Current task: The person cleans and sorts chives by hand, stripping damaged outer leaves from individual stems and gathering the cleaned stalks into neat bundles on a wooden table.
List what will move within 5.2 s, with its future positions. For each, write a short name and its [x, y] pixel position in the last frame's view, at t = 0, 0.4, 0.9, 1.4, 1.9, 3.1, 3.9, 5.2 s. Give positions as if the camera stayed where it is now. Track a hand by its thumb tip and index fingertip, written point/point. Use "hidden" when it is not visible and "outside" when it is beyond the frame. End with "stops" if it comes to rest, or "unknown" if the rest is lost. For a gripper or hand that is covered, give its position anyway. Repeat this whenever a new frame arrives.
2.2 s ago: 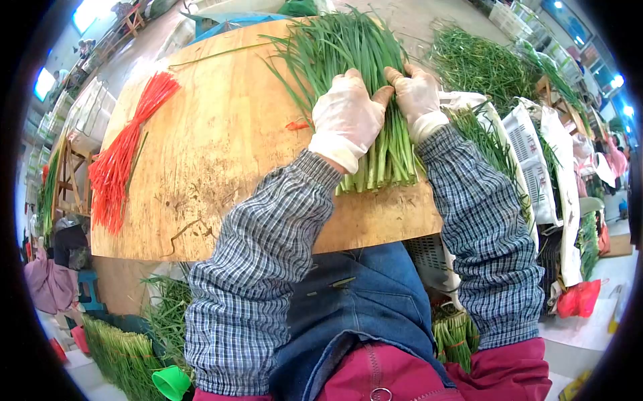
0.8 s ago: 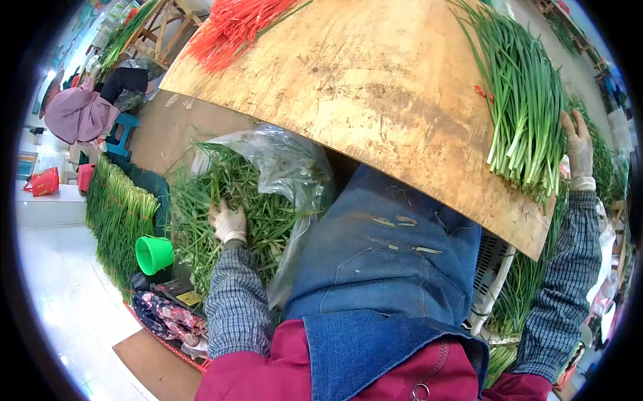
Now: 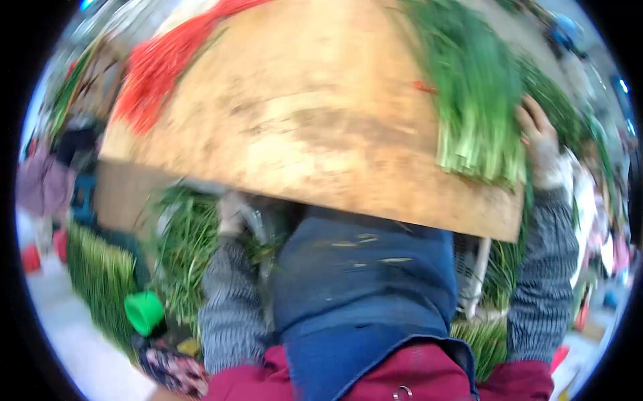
large bunch of untrimmed chives: hidden [548, 233] [516, 244] [510, 239] [525, 235] [608, 257] [256, 146] [261, 152]
left hand: [240, 196]/[240, 196] [221, 226]/[215, 220] [396, 243]/[404, 236] [436, 253]/[442, 248] [444, 259]/[450, 254] [607, 295]/[601, 288] [241, 238]/[247, 224] [188, 233]/[197, 233]
right hand: [520, 110]/[521, 101] [597, 232]/[595, 224] [510, 304]/[530, 296] [514, 292]/[524, 286] [533, 289]/[537, 278] [583, 316]/[591, 290] [256, 288]/[232, 278] [260, 273]/[235, 266]

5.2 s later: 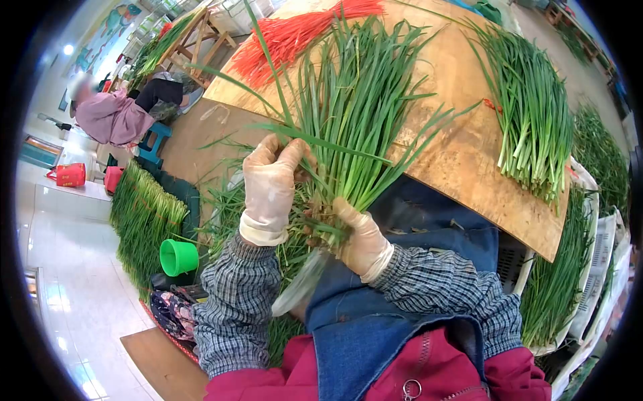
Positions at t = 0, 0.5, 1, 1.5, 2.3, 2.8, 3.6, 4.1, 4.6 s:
large bunch of untrimmed chives: [357, 125] [345, 124] [352, 121] [356, 118] [349, 119] [351, 125] [353, 129] [359, 128] [377, 119]
left hand: [299, 141]/[304, 147] [296, 155]/[291, 158] [276, 186]/[284, 186] [236, 228]/[223, 215] [324, 189]/[329, 183] [228, 216]/[228, 208] [275, 221]/[281, 218] [315, 177]/[304, 142] [299, 81]/[313, 72]
right hand: [341, 197]/[316, 195] [342, 190]/[319, 191] [332, 199]/[320, 200] [326, 199]/[321, 200] [332, 205]/[317, 198] [343, 184]/[323, 192] [345, 187]/[328, 192] [344, 190]/[332, 197] [365, 179]/[354, 188]

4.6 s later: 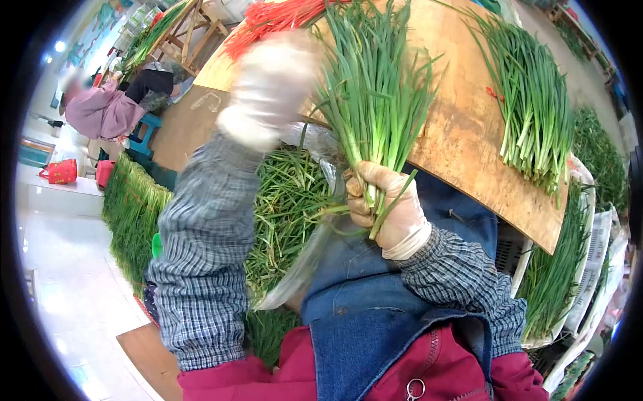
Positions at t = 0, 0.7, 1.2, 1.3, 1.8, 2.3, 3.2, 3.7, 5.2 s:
large bunch of untrimmed chives: [380, 100] [365, 102] [350, 111] [351, 113] [350, 116] [338, 122] [301, 39] outside outside
left hand: [296, 59]/[312, 49] [229, 131]/[238, 128] [335, 173]/[334, 178] [327, 176]/[327, 181] [322, 209]/[325, 203] [287, 180]/[282, 176] [309, 95]/[308, 54] outside [244, 92]/[245, 85]
right hand: [366, 165]/[354, 174] [368, 189]/[346, 195] [351, 191]/[336, 187] [346, 191]/[334, 188] [341, 194]/[331, 189] [323, 222]/[316, 214] [299, 11]/[294, 9] outside unknown

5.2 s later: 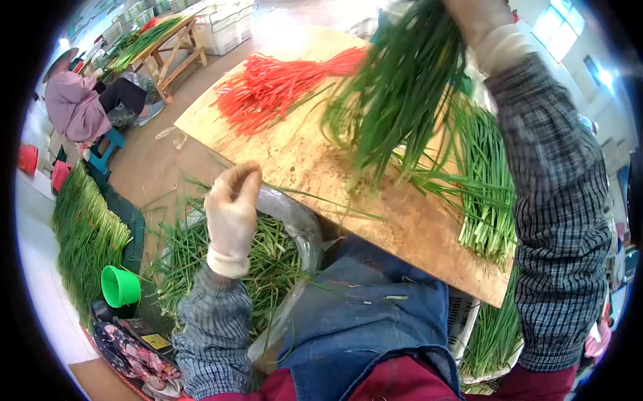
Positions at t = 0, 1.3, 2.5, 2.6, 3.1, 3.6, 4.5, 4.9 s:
large bunch of untrimmed chives: [402, 85] [298, 126] [342, 165] [341, 160] stops
small handful of cleaned chive stalks: hidden hidden hidden hidden [381, 201] [393, 212] [388, 210] [382, 212]
left hand: [256, 178]/[254, 167] [221, 284]/[218, 273] [330, 241]/[322, 228] [332, 234]/[329, 232] [359, 253]/[359, 258] [375, 252]/[372, 257] [375, 234]/[373, 242] [364, 239]/[364, 244]
right hand: outside outside [395, 202]/[388, 203] [381, 224]/[374, 227] [370, 237]/[369, 244] [399, 240]/[384, 245] [415, 243]/[412, 242] [452, 201]/[442, 204]

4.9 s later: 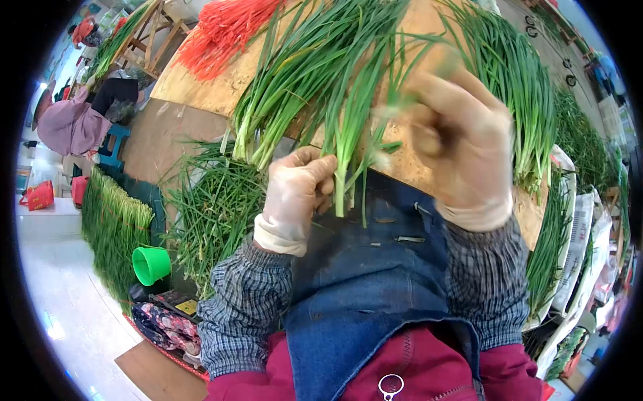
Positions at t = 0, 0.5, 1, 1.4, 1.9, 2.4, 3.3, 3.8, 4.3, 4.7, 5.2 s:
small handful of cleaned chive stalks: [352, 120] [356, 127] [430, 124] [445, 128] [429, 133] [428, 134] [407, 125] [393, 140] [394, 140] [380, 138] [363, 136]
left hand: [331, 158]/[334, 165] [329, 167]/[334, 171] [253, 237]/[249, 233] [358, 174]/[349, 171] [264, 182]/[268, 184] [305, 191]/[308, 182] [337, 162]/[329, 166] [365, 189]/[365, 193] [286, 156]/[289, 160] [245, 198]/[263, 202] [254, 219]/[234, 202]
right hand: [427, 79]/[414, 86] [348, 148]/[345, 161] [433, 156]/[415, 159] [429, 166]/[421, 167] [421, 168]/[408, 171] [422, 164]/[403, 169] [388, 155]/[377, 157] [374, 178]/[370, 182] [368, 189]/[360, 175] [350, 188]/[343, 181] [332, 184]/[318, 181]

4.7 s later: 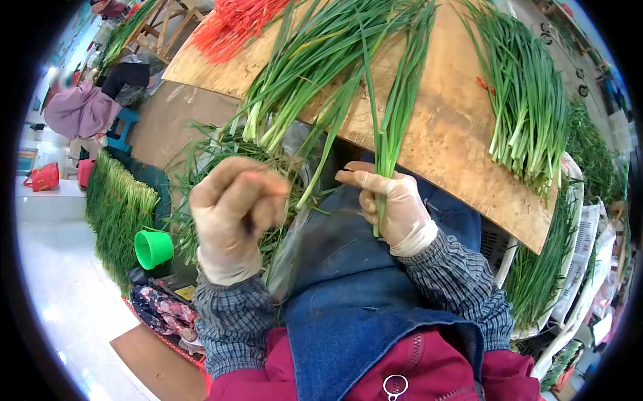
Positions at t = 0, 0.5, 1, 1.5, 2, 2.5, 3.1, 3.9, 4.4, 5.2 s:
small handful of cleaned chive stalks: [394, 125] [376, 122] [412, 116] [419, 105] [393, 99] [397, 111] [408, 118] [417, 106] [398, 99] [369, 94]
left hand: [253, 172]/[271, 179] [260, 203]/[241, 184] [204, 201]/[211, 193] [289, 131]/[280, 110] [327, 155]/[325, 156] [178, 220]/[195, 220] [330, 182]/[320, 169] [316, 151]/[309, 148] [218, 248]/[212, 241] [302, 158]/[308, 162]
right hand: [360, 174]/[353, 167] [343, 168]/[328, 166] [398, 147]/[363, 141] [393, 124]/[371, 128] [343, 134]/[341, 140] [353, 139]/[347, 139] [363, 157]/[355, 158] [407, 132]/[385, 136] [360, 128]/[347, 133] [340, 129]/[333, 132]

